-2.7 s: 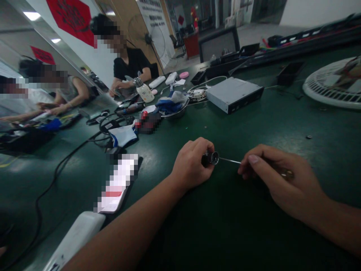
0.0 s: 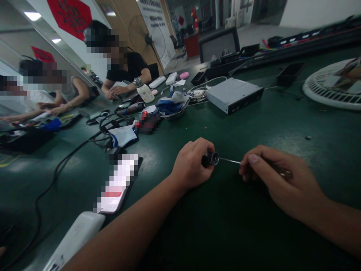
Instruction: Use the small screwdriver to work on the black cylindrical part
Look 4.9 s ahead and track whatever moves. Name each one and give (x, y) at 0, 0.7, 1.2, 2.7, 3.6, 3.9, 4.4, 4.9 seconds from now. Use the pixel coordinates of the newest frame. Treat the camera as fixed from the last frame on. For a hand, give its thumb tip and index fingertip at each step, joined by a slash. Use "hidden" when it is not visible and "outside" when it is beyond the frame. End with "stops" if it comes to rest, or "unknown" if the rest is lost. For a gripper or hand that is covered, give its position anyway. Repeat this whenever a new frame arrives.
small screwdriver: (255, 166) (255, 170) (256, 168) (255, 167) (253, 174) (254, 167) stops
left hand: (210, 160)/(213, 154) (210, 160)/(213, 154) (211, 159)/(213, 154) (211, 160)/(215, 148) (219, 159)/(218, 154) (216, 161)/(217, 156) stops
right hand: (247, 158)/(242, 169) (246, 162)/(242, 174) (248, 157)/(244, 170) (247, 160)/(240, 171) (245, 168)/(240, 180) (246, 160)/(241, 169) stops

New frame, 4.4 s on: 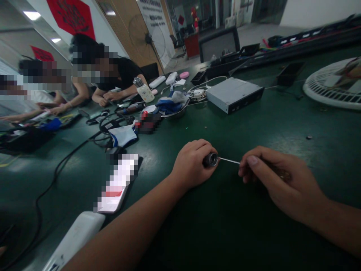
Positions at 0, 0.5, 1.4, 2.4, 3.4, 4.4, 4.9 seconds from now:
small screwdriver: (254, 167) (254, 166) (253, 167) (254, 167) (253, 168) (250, 173) (249, 174)
left hand: (217, 160)/(217, 156) (216, 161)/(217, 156) (216, 161)/(217, 157) (217, 160)/(217, 156) (219, 160)/(218, 156) (220, 160)/(213, 160) (224, 161)/(210, 161)
right hand: (246, 161)/(242, 170) (245, 162)/(241, 169) (246, 162)/(240, 171) (245, 161)/(239, 169) (244, 164)/(239, 172) (242, 171)/(236, 177) (243, 175)/(236, 179)

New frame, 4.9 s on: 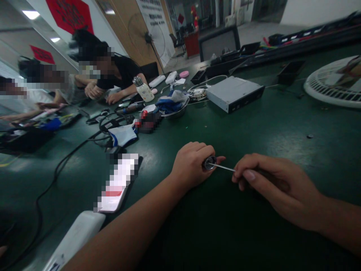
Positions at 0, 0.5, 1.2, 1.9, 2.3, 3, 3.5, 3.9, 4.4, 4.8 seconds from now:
small screwdriver: (249, 175) (255, 173) (256, 177) (256, 171) (257, 175) (256, 171) stops
right hand: (243, 176)/(236, 180) (246, 168)/(241, 178) (247, 170)/(243, 184) (250, 161)/(244, 176) (248, 164)/(243, 179) (250, 164)/(244, 177) (249, 168)/(243, 179) (249, 164)/(243, 177) (248, 167)/(241, 178) (247, 167)/(241, 176)

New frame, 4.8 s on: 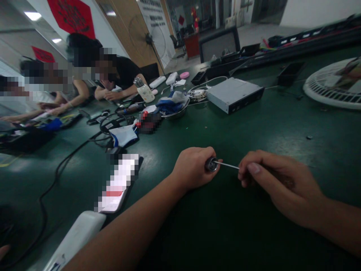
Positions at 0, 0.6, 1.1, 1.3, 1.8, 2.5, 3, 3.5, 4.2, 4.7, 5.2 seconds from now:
small screwdriver: (254, 172) (256, 177) (257, 178) (257, 170) (257, 176) (257, 172) (257, 174) (257, 173) (257, 178) stops
right hand: (248, 168)/(241, 177) (248, 170)/(243, 183) (250, 170)/(246, 186) (250, 164)/(244, 177) (249, 167)/(246, 183) (249, 165)/(243, 177) (250, 164)/(245, 180) (250, 165)/(244, 179) (247, 171)/(245, 187) (248, 172)/(248, 189) (248, 173)/(247, 190)

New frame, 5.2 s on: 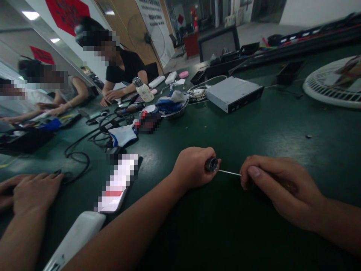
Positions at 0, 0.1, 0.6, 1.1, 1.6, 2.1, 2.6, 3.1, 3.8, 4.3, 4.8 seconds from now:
black cylindrical part with silver rim: (212, 164) (211, 165) (211, 164) (212, 164) (212, 164) (211, 164) (211, 163) (210, 162) (212, 163) (210, 159) (202, 146)
small screwdriver: (257, 178) (257, 175) (256, 172) (257, 172) (256, 172) (256, 173) (255, 172) (251, 172) (255, 172) (253, 168) (239, 163)
small round lens disc: hidden hidden hidden hidden hidden hidden hidden hidden hidden (237, 182) (227, 181)
left hand: (219, 163)/(212, 162) (219, 163)/(212, 162) (218, 163)/(212, 162) (219, 163)/(212, 162) (219, 163)/(212, 162) (218, 163)/(212, 162) (219, 162)/(211, 161) (218, 162)/(210, 161) (219, 164)/(213, 160) (217, 161)/(213, 155) (201, 152)/(203, 143)
right hand: (247, 172)/(247, 188) (249, 166)/(247, 182) (247, 165)/(244, 178) (248, 165)/(244, 179) (248, 165)/(244, 178) (247, 165)/(244, 179) (246, 164)/(243, 177) (243, 168)/(237, 176) (244, 167)/(242, 182) (245, 163)/(240, 174) (231, 188)/(233, 179)

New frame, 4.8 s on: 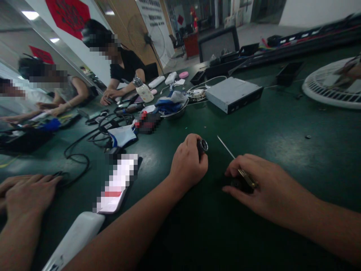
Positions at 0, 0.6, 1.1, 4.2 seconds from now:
black cylindrical part with silver rim: (201, 146) (205, 148) (216, 159) (226, 170)
small screwdriver: (238, 163) (246, 152) (253, 143) (266, 162)
small round lens disc: (227, 181) (231, 170) hidden hidden
left hand: (200, 152)/(202, 143) (205, 153)/(206, 144) (214, 164)/(219, 156) (232, 186)/(236, 141)
right hand: (230, 188)/(232, 179) (237, 171)/(238, 164) (232, 168)/(249, 159) (260, 149)/(239, 151)

